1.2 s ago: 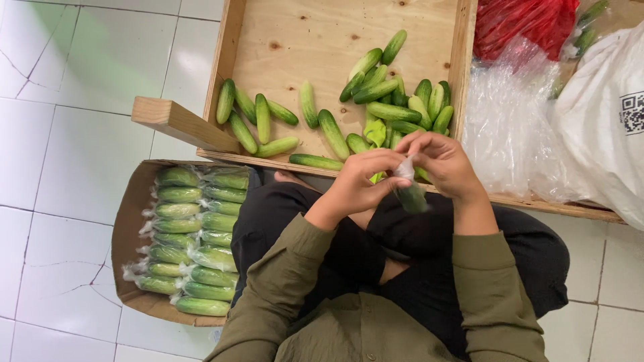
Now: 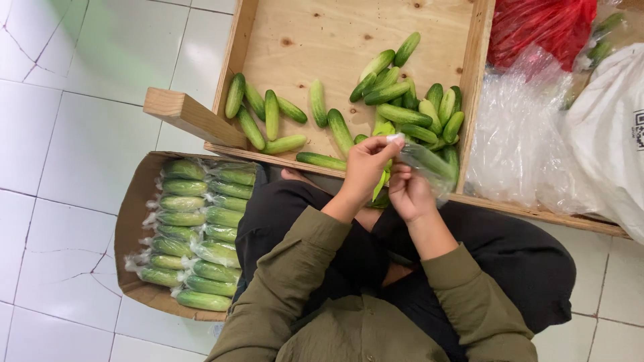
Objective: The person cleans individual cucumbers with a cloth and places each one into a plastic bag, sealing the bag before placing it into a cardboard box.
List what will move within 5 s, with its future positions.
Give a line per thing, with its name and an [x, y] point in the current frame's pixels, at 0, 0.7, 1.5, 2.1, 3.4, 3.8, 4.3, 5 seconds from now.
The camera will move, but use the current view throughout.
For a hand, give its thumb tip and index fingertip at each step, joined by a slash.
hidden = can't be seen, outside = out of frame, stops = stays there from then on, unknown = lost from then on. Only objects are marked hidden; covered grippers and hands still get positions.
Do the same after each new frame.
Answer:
cucumber in clear plastic bag: [426, 162] [412, 173] [401, 186] [392, 185] [396, 194] [386, 190] [381, 197] [390, 208]
left hand: [402, 141]/[400, 140] [408, 147]/[404, 150] [412, 168]/[408, 160] [405, 167]/[402, 157] [409, 180]/[411, 169] [399, 162]/[402, 155] [404, 167]/[406, 157] [414, 175]/[417, 168]
right hand: [403, 162]/[406, 153] [400, 164]/[400, 159] [416, 159]/[417, 157] [411, 165]/[413, 168] [410, 170]/[414, 176] [400, 169]/[403, 173] [407, 161]/[407, 159] [435, 156]/[427, 166]

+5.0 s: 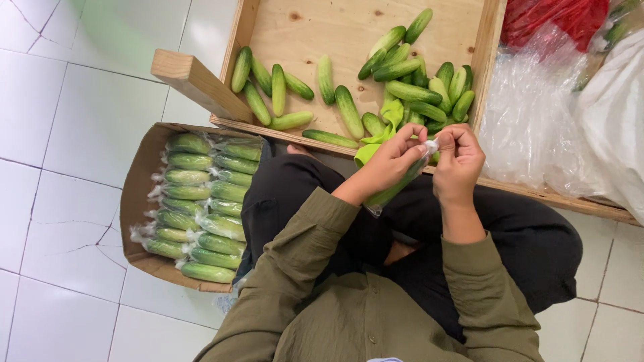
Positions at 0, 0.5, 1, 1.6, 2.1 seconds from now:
cucumber in clear plastic bag: [399, 181] [395, 173] [380, 167] [293, 155] [189, 213]
left hand: [424, 148]/[427, 141] [392, 135]/[402, 142] [368, 132]/[384, 146] [268, 127]/[292, 129] [157, 201]/[161, 202]
right hand: [446, 127]/[438, 139] [396, 164]/[373, 155] [373, 163]/[370, 156] [290, 155]/[307, 151] [204, 227]/[205, 211]

